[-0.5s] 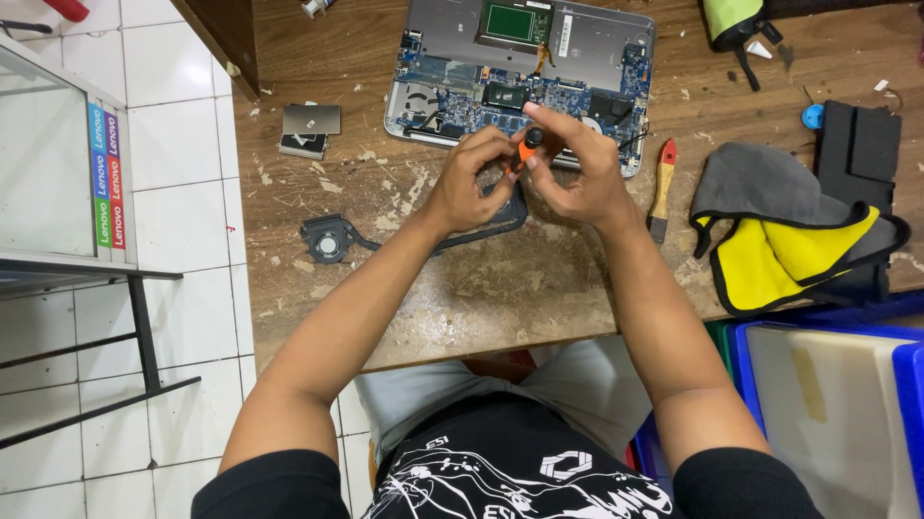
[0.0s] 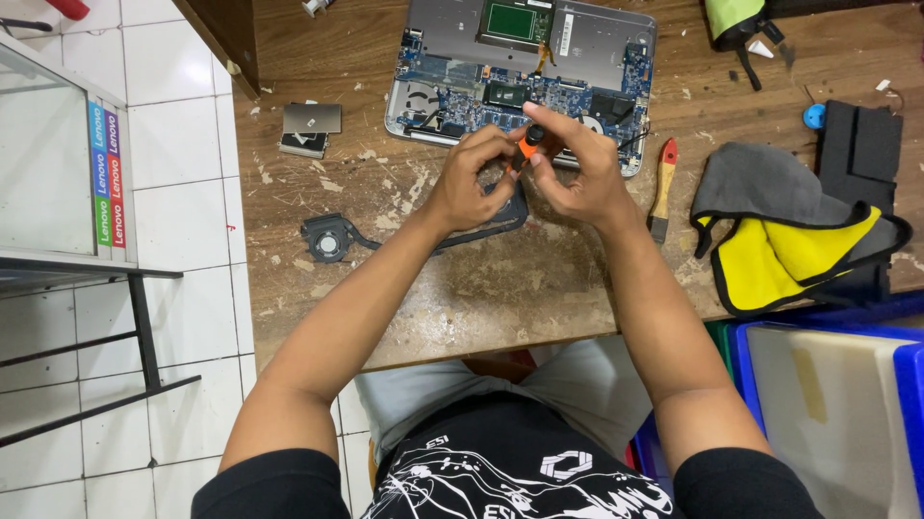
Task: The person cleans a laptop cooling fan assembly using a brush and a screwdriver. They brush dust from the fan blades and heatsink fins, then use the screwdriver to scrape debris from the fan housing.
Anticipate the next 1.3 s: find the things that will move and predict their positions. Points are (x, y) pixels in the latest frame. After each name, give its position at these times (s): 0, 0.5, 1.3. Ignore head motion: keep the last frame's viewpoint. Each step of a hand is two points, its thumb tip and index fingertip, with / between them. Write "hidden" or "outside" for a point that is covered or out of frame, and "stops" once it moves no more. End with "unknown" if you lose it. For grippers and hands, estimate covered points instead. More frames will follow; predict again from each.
right hand: (533, 151)/(526, 104) (527, 153)/(526, 103) (514, 158)/(524, 105)

